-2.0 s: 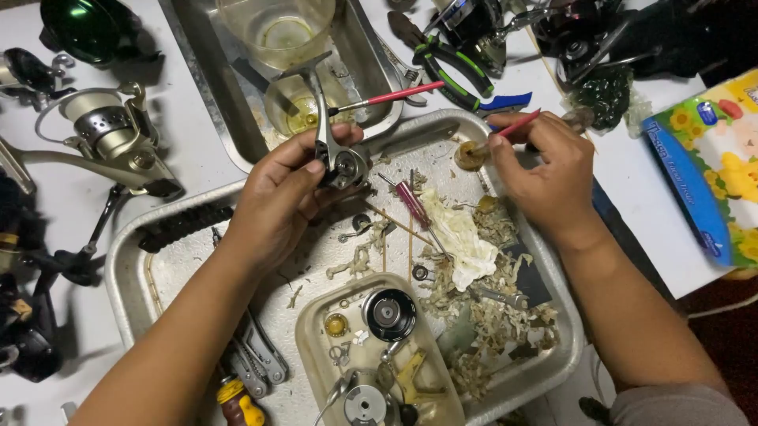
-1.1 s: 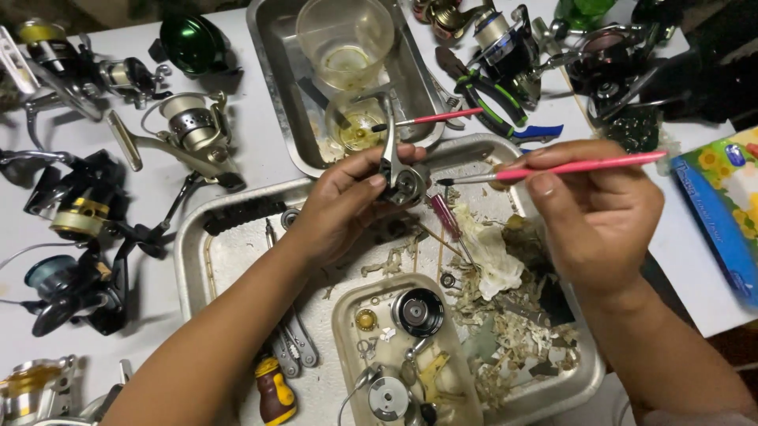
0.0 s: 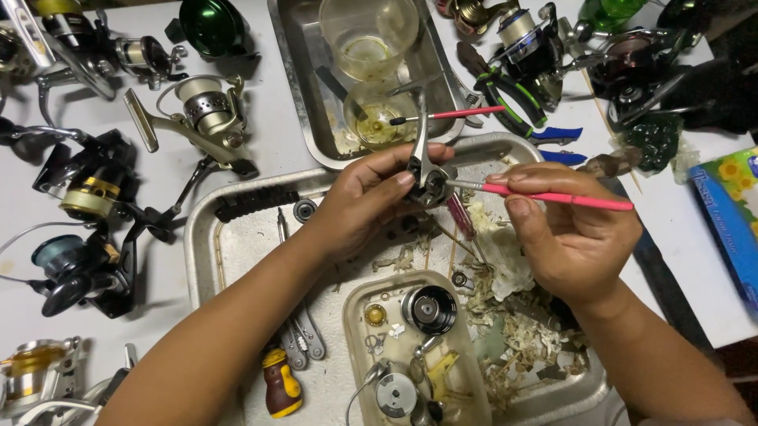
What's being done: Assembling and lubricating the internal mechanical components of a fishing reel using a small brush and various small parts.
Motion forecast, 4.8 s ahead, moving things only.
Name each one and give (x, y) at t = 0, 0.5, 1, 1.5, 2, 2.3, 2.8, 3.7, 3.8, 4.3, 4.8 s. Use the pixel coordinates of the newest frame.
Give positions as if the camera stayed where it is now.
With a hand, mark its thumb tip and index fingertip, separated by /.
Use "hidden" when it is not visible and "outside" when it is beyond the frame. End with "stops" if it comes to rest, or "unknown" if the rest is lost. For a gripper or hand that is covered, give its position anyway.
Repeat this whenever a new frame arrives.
small pink-handled paintbrush: (537, 195) (536, 194) (538, 195) (534, 206) (592, 160) (560, 159) (555, 160) (562, 155) (568, 155) (595, 145) (543, 180)
left hand: (415, 178)/(443, 152) (419, 180)/(444, 152) (418, 181)/(445, 153) (417, 183)/(444, 153) (414, 174)/(434, 142) (407, 173)/(427, 138) (405, 171)/(423, 135) (409, 172)/(426, 138) (408, 172)/(425, 137) (415, 178)/(431, 143) (416, 181)/(437, 143)
right hand: (515, 197)/(518, 186) (513, 199)/(520, 183) (519, 198)/(522, 185) (511, 205)/(517, 199) (576, 160)/(575, 150) (552, 161)/(548, 151) (553, 164)/(541, 149) (552, 157)/(548, 148) (559, 151)/(557, 143) (599, 138)/(591, 137) (530, 182)/(525, 174)

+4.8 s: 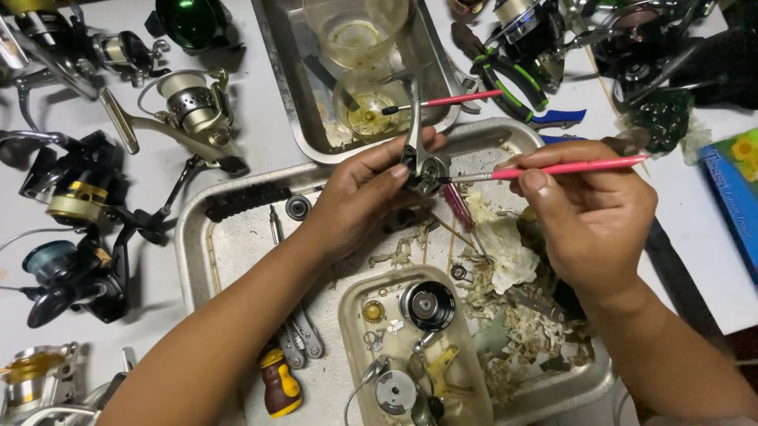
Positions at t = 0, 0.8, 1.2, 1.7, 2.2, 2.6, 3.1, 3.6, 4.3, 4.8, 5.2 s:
small pink-handled paintbrush: (544, 169) (536, 181) (536, 187) (526, 199) (531, 201) (533, 184) (533, 166) (534, 167) (535, 177) (545, 175) (533, 185)
right hand: (530, 172)/(525, 164) (518, 184)/(520, 174) (514, 188)/(515, 182) (505, 200)/(501, 194) (505, 199)/(505, 191) (511, 185)/(515, 175) (521, 165)/(516, 161) (518, 169)/(512, 161) (519, 181)/(515, 170) (536, 177)/(529, 170) (516, 187)/(511, 179)

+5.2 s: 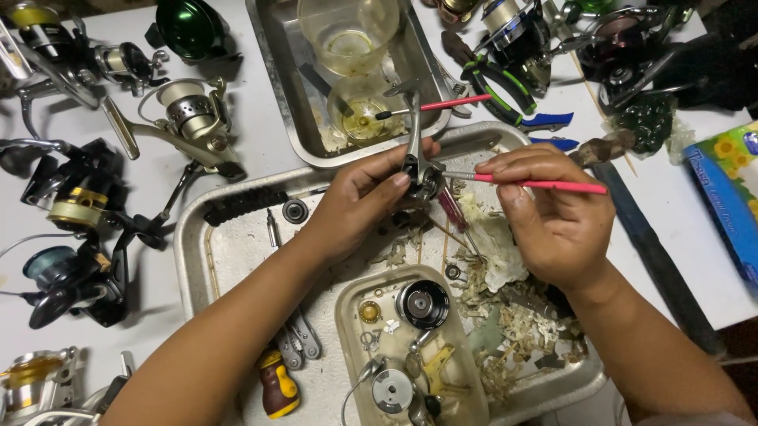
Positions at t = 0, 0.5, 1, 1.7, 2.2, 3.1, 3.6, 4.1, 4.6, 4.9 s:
small pink-handled paintbrush: (520, 182) (514, 207) (518, 207) (568, 175) (550, 143) (544, 142) (605, 119) (532, 155) (519, 166) (518, 169)
left hand: (409, 181)/(429, 145) (409, 180)/(430, 144) (411, 181)/(431, 146) (410, 180)/(431, 144) (405, 176)/(420, 141) (400, 167)/(414, 135) (398, 166)/(411, 130) (402, 177)/(421, 139) stops
right hand: (504, 185)/(499, 177) (494, 212)/(490, 208) (500, 211)/(495, 209) (554, 179)/(552, 172) (542, 149)/(535, 138) (535, 148)/(531, 133) (590, 118)/(589, 105) (520, 161)/(513, 146) (507, 174)/(501, 158) (505, 177)/(501, 161)

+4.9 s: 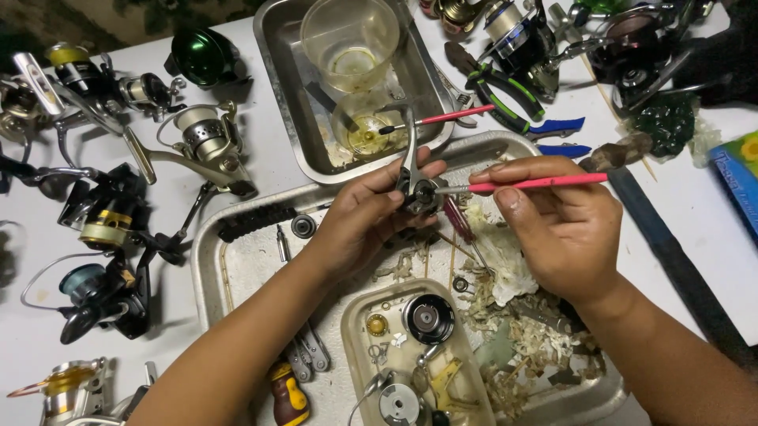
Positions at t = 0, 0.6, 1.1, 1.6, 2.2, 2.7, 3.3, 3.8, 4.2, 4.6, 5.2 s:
silver fishing reel body: (417, 186) (419, 189) (420, 189) (423, 189) (424, 189) (424, 187) (422, 178) (414, 168) (413, 175) (418, 187) (417, 187)
small pink-handled paintbrush: (516, 185) (517, 190) (515, 204) (519, 196) (519, 200) (522, 206) (562, 159) (560, 145) (576, 133) (601, 138) (561, 154)
left hand: (405, 195)/(426, 154) (408, 199)/(430, 158) (409, 200)/(429, 157) (411, 202)/(429, 155) (414, 202)/(430, 154) (413, 202)/(429, 153) (419, 196)/(431, 156) (407, 180)/(393, 140) (423, 202)/(417, 169) (427, 224)/(427, 183) (424, 223)/(426, 185)
right hand: (503, 193)/(499, 177) (502, 197)/(496, 184) (494, 207)/(488, 198) (500, 201)/(496, 189) (500, 205)/(495, 195) (497, 203)/(493, 196) (549, 159)/(542, 153) (564, 144)/(555, 133) (582, 132)/(571, 123) (588, 140)/(585, 129) (552, 152)/(546, 147)

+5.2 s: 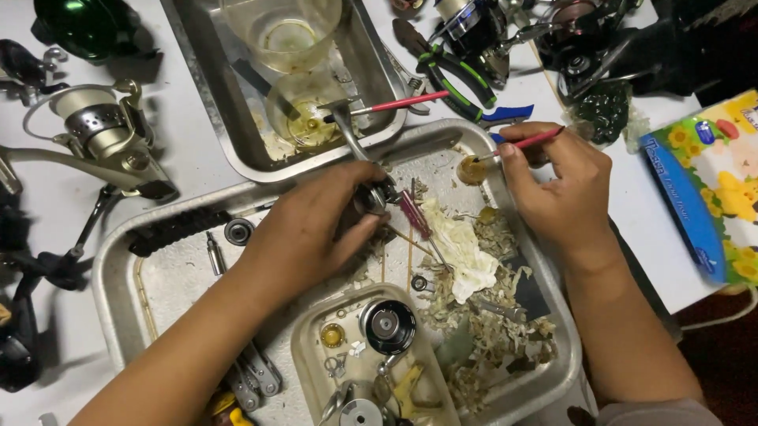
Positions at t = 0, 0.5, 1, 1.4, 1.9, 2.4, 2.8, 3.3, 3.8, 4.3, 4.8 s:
silver fishing reel body: (371, 183) (371, 183) (368, 184) (370, 185) (372, 185) (375, 189) (375, 190) (377, 191) (383, 188) stops
small pink-handled paintbrush: (518, 144) (510, 142) (519, 134) (521, 130) (526, 149) (473, 195) (450, 211) (447, 214) (450, 215) (456, 214) (458, 216)
left hand: (380, 223)/(380, 181) (382, 222)/(382, 189) (381, 223)/(379, 181) (380, 223)/(382, 186) (383, 226)/(379, 184) (380, 224)/(378, 181) (381, 225)/(378, 177) (382, 224)/(380, 184) (383, 227)/(390, 189) (386, 229)/(395, 195) (388, 225)/(390, 196)
right hand: (508, 143)/(503, 137) (496, 145)/(495, 139) (505, 137)/(504, 116) (514, 127)/(511, 105) (505, 155)/(504, 130) (453, 197)/(452, 176) (433, 214)/(428, 189) (429, 216)/(426, 195) (431, 216)/(429, 199) (436, 214)/(433, 197) (438, 214)/(436, 199)

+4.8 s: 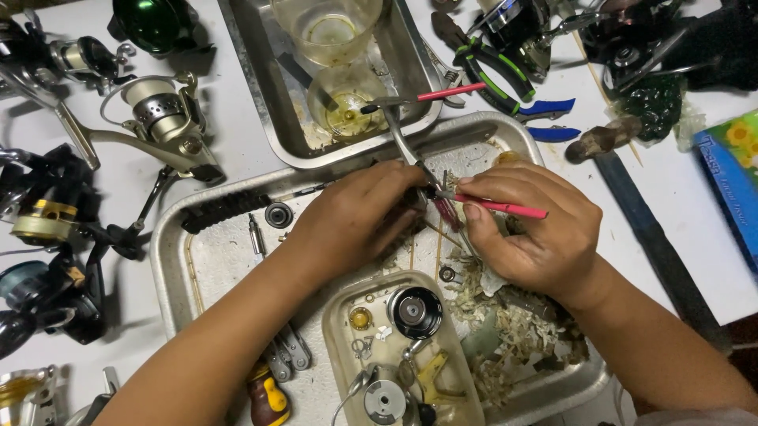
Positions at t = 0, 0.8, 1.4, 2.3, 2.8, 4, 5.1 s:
small pink-handled paintbrush: (490, 204) (496, 200) (618, 132) (559, 135) (628, 110) (517, 182) (515, 193)
right hand: (469, 201)/(468, 186) (476, 198)/(474, 181) (596, 130)/(595, 122) (545, 139)/(546, 125) (621, 109)/(615, 88) (495, 182)/(497, 174) (489, 186)/(495, 185)

